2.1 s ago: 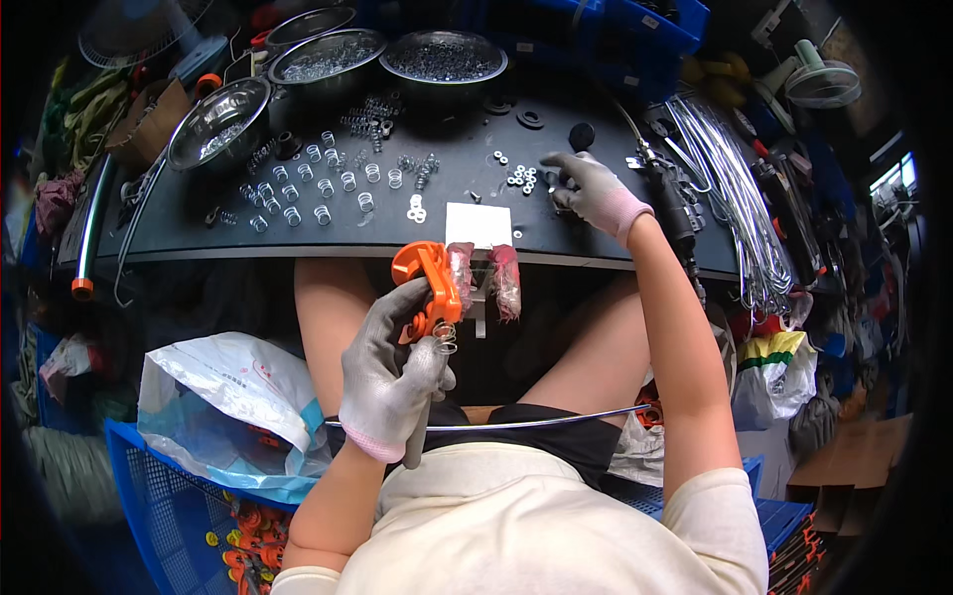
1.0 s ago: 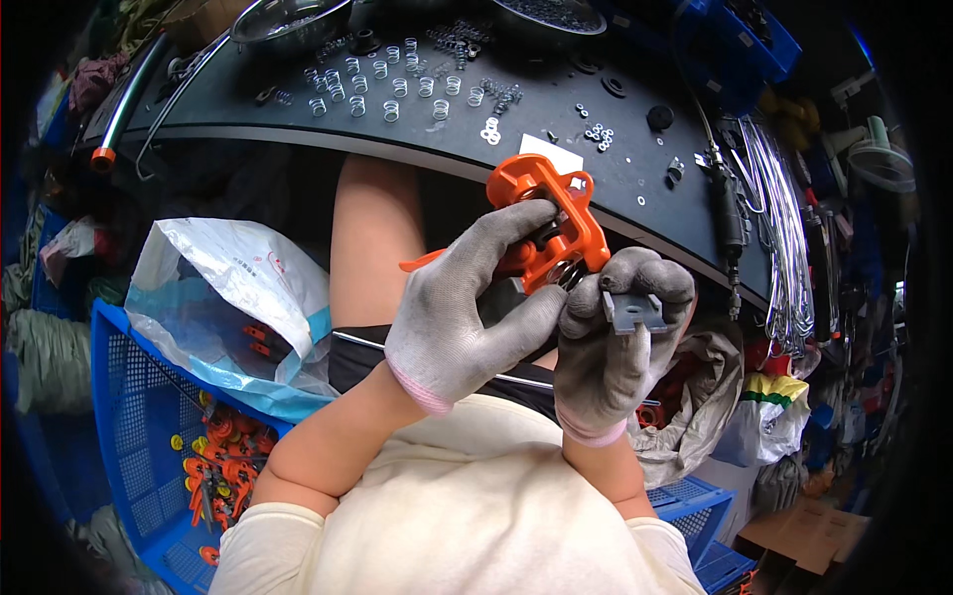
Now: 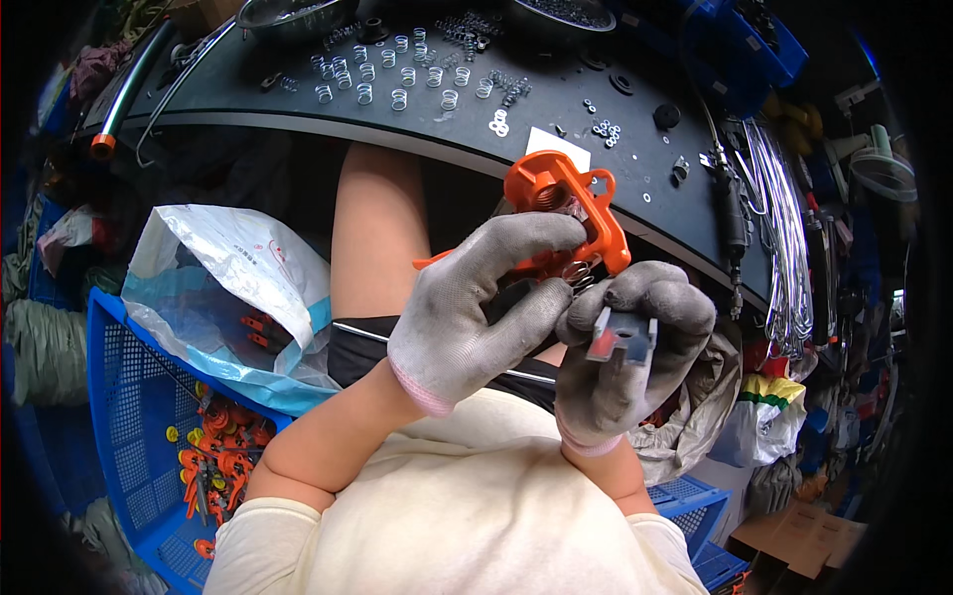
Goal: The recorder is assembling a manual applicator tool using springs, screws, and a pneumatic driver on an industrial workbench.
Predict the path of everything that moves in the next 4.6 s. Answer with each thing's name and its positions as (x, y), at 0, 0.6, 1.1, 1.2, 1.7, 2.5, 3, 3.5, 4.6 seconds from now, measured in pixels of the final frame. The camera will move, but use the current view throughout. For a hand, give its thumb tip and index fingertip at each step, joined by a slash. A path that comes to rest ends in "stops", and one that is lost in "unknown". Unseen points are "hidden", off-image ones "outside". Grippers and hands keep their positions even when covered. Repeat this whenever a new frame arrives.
orange applicator handle body: (563, 216) (558, 226) (548, 227) (545, 225) (588, 107) (567, 123) (512, 259) (548, 271) (546, 270)
wide coil spring: (578, 275) (575, 271) (571, 273) (569, 271) (574, 238) (582, 182) (579, 256) (572, 319) (553, 319)
gray metal release lever: (622, 338) (648, 317) (643, 308) (642, 299) (642, 263) (637, 202) (500, 324) (633, 320) (612, 339)
left hand: (556, 296)/(568, 232) (552, 280)/(553, 218) (551, 279)/(547, 228) (550, 281)/(544, 226) (597, 145)/(590, 121) (573, 196)/(584, 172) (508, 327)/(515, 286) (536, 315)/(541, 284) (535, 339)/(537, 291)
right hand: (621, 348)/(657, 274) (641, 330)/(657, 276) (644, 317)/(654, 262) (646, 309)/(657, 265) (683, 148)/(687, 129) (647, 210)/(655, 174) (499, 333)/(516, 307) (585, 325)/(610, 303) (556, 338)/(595, 322)

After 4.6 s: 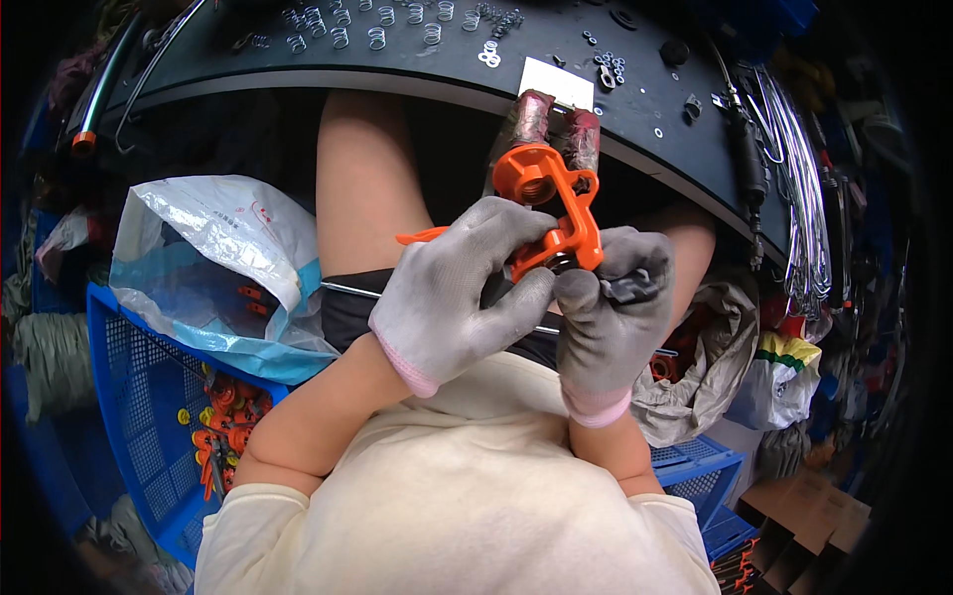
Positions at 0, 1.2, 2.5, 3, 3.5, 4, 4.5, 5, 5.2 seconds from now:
orange applicator handle body: (549, 205) (505, 185) (432, 178) (492, 186) (416, 111) (281, 114) (487, 105) (677, 218) (707, 256)
wide coil spring: (560, 262) (521, 229) hidden hidden hidden hidden hidden hidden hidden
gray metal release lever: (630, 284) (527, 266) (429, 240) (502, 243) (430, 170) (299, 137) (464, 173) hidden hidden
small metal push plate: (606, 77) (606, 77) (610, 96) (505, 167) (422, 115) hidden hidden hidden hidden
long steel rod: (536, 327) (536, 327) (536, 327) (536, 327) (494, 322) (424, 186) (616, 146) (851, 154) (868, 209)
left hand: (540, 286)/(540, 230) (500, 243)/(499, 217) (435, 275)/(417, 188) (468, 267)/(483, 110) (430, 215)/(401, 110) (322, 163)/(285, 117) (475, 191)/(431, 114) (740, 303)/(738, 239) (757, 338)/(757, 274)
right hand: (564, 282)/(609, 265) (544, 260)/(531, 264) (614, 103)/(622, 103) (530, 202)/(541, 187) (480, 327)/(471, 305) (558, 314)/(515, 248) (560, 279)/(550, 233) (662, 329)/(706, 229) (684, 333)/(732, 251)

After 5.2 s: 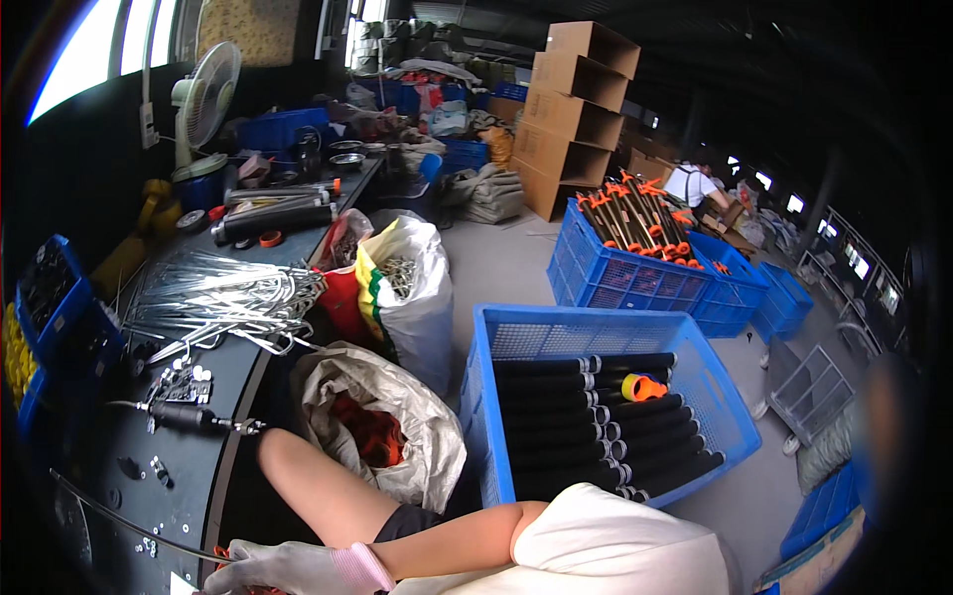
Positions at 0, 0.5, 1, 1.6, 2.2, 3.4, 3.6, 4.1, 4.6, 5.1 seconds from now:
orange applicator handle body: (238, 583) (255, 582) (271, 581) outside hidden outside outside hidden hidden hidden
long steel rod: (131, 525) (139, 490) (152, 574) (153, 528) outside (157, 591) (207, 586) outside outside outside
left hand: (282, 517)/(250, 470) (324, 532)/(284, 479) outside/(247, 575) outside outside outside outside unknown
right hand: outside (256, 585)/(244, 568) outside (267, 580)/(211, 553) (324, 583)/outside outside (318, 590)/outside (323, 571)/outside (314, 592)/(284, 586) outside

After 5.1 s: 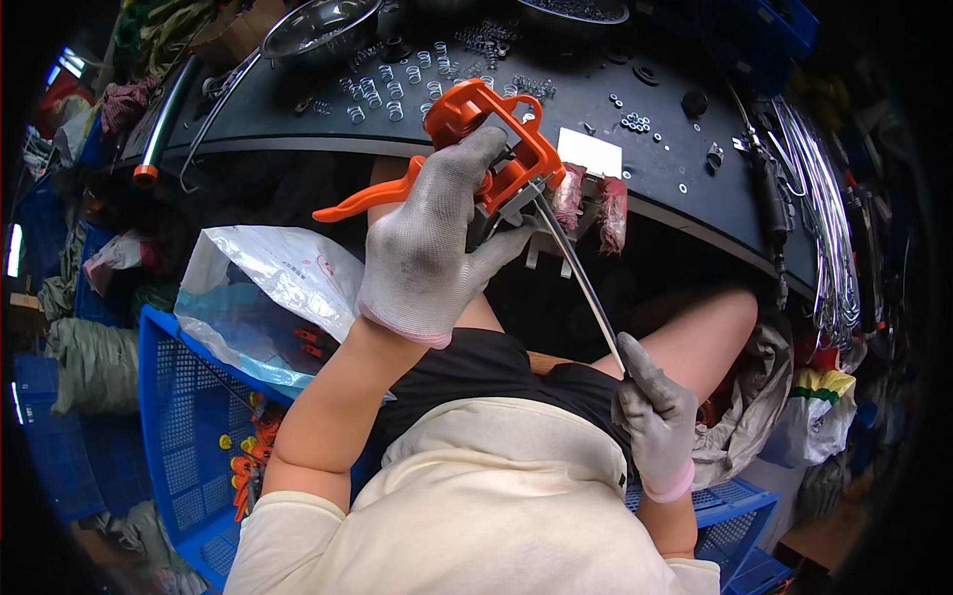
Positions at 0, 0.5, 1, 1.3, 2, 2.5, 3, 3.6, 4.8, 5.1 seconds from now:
orange applicator handle body: (494, 146) (547, 197) (759, 83) hidden (572, 205) (595, 214) stops
gray metal release lever: (520, 202) (560, 254) (716, 217) (887, 181) hidden hidden hidden hidden hidden hidden
small metal push plate: (503, 137) (558, 187) (729, 118) hidden hidden hidden hidden hidden hidden hidden
long steel rod: (584, 283) (597, 292) (718, 252) (735, 291) (635, 233) (593, 213) (593, 213) (593, 213) hidden hidden
orange ring collar: hidden hidden hidden hidden hidden hidden (830, 287) (671, 59) (712, 247) (710, 234)
narrow coil spring: hidden hidden hidden hidden hidden hidden hidden (445, 46) (588, 190) (596, 199)
black ring gasket: hidden hidden hidden hidden hidden hidden hidden hidden (676, 207) (659, 194)
left hand: (520, 229)/(503, 135) (548, 274)/(561, 194) (675, 293)/(816, 159) unknown
right hand: (623, 405)/(620, 343) (621, 371)/(609, 323) (778, 238)/(735, 222) (799, 139)/(767, 129) (744, 366)/(743, 360) (692, 401)/(694, 392) (819, 245)/(822, 237) (673, 53)/(676, 46) (690, 201)/(676, 195) (676, 188)/(663, 183)

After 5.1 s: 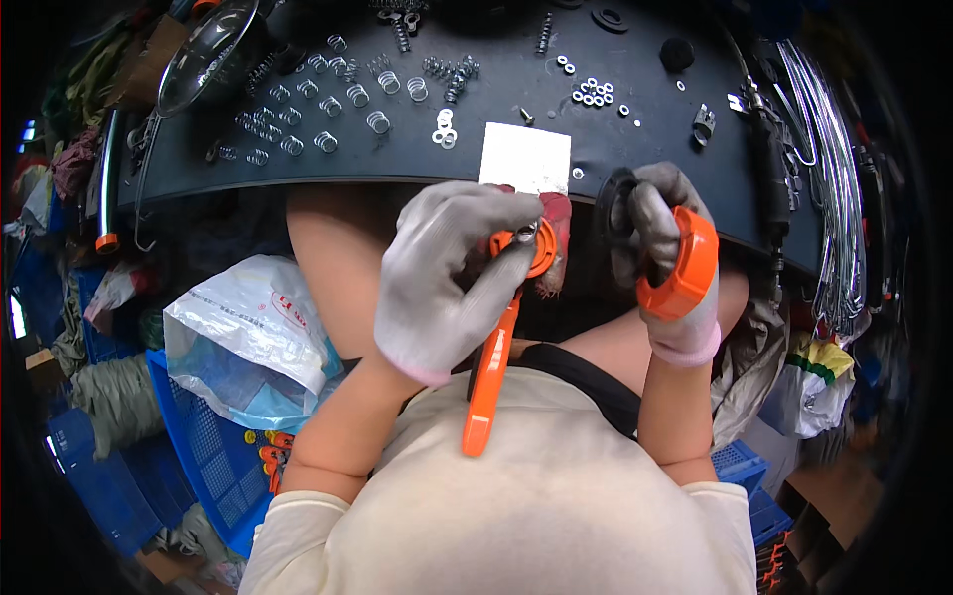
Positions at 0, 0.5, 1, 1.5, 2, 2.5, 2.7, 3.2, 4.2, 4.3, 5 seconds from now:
orange applicator handle body: (520, 256) (513, 271) (509, 273) (508, 279) (512, 275) (520, 267) (524, 263) (535, 270) (555, 263) (551, 262) (534, 266)
orange ring collar: (679, 266) (595, 259) (525, 249) (516, 259) (517, 255) (525, 251) (538, 243) (553, 250) (584, 230) (570, 233) (545, 243)
narrow coil spring: (526, 231) (530, 240) (525, 243) (511, 259) (517, 253) (522, 248) (526, 247) (537, 247) hidden hidden hidden
black ring gasket: (615, 208) (526, 246) (521, 244) (511, 259) (517, 253) (522, 248) (526, 247) (535, 247) hidden hidden hidden
black perforated disc: (676, 54) (676, 54) (676, 54) (676, 54) (684, 29) (627, 150) (520, 229) (538, 206) (550, 236) (548, 233) (534, 240)
black pneumatic driver: (771, 176) (771, 176) (771, 176) (771, 176) (771, 176) (771, 176) (771, 176) (771, 176) (771, 176) (771, 176) (810, 206)
left hand: (515, 251)/(519, 218) (540, 290)/(525, 198) (538, 308)/(510, 182) (514, 296)/(513, 214) (540, 289)/(516, 205) (545, 288)/(517, 197) (552, 284)/(525, 184) (558, 289)/(526, 185) (570, 285)/(541, 181) (565, 286)/(528, 185) (562, 290)/(536, 193)
right hand: (637, 207)/(625, 188) (583, 224)/(586, 179) (536, 207)/(542, 195) (771, 90)/(765, 87) (691, 43)/(679, 37) (642, 174)/(631, 126) (562, 253)/(544, 224) (580, 233)/(569, 216) (601, 287)/(557, 248) (627, 275)/(574, 239) (829, 199)/(813, 180)

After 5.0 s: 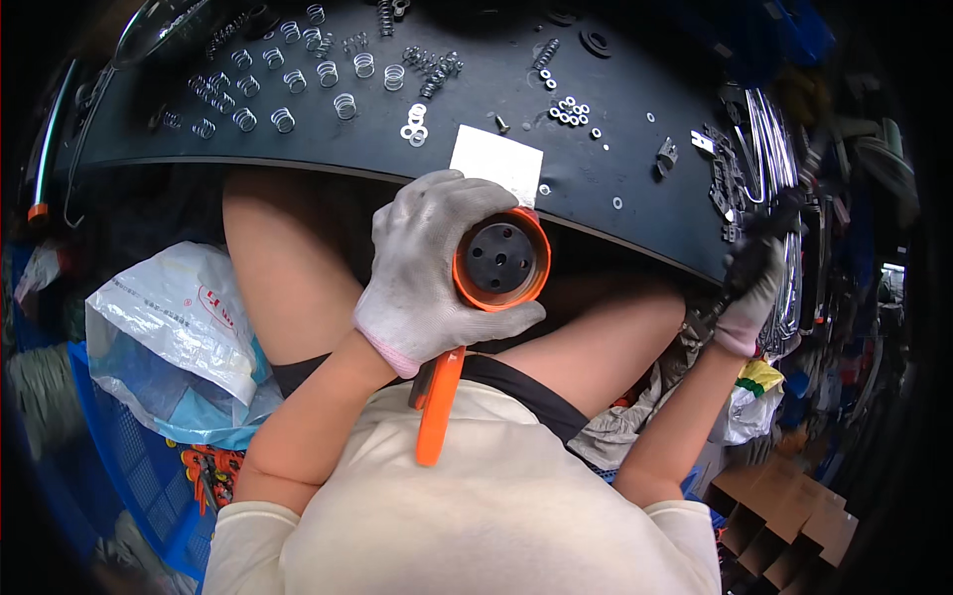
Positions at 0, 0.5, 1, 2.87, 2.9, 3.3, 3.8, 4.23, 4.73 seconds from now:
orange applicator handle body: (491, 283) (498, 285) (507, 289) (502, 253) (506, 252) (469, 232) (481, 246) (478, 244) (693, 318)
long steel rod: hidden hidden hidden hidden hidden hidden (483, 216) (481, 212) (588, 331)
orange ring collar: (502, 259) (508, 260) (520, 265) (515, 227) (517, 227) (474, 200) (486, 217) (482, 214) (741, 321)
black perforated disc: (499, 257) (507, 259) (514, 261) (509, 229) (511, 230) (474, 200) (485, 219) (482, 214) hidden
black pneumatic driver: (759, 245) (760, 242) (734, 291) (805, 216) (847, 230) (708, 187) (717, 217) stops
left hand: (519, 309)/(509, 209) (525, 309)/(509, 213) (512, 309)/(510, 209) (541, 290)/(507, 195) (542, 287)/(503, 193) (402, 241)/(398, 225) (466, 269)/(457, 261) (453, 272)/(449, 261) (485, 331)/(483, 323)
right hand: (778, 240)/(764, 222) (824, 231)/(794, 165) (819, 285)/(790, 217) (784, 152)/(723, 44) (855, 204)/(778, 82) (701, 192)/(724, 179) (461, 312)/(450, 288) (446, 315)/(449, 310) (685, 385)/(689, 369)

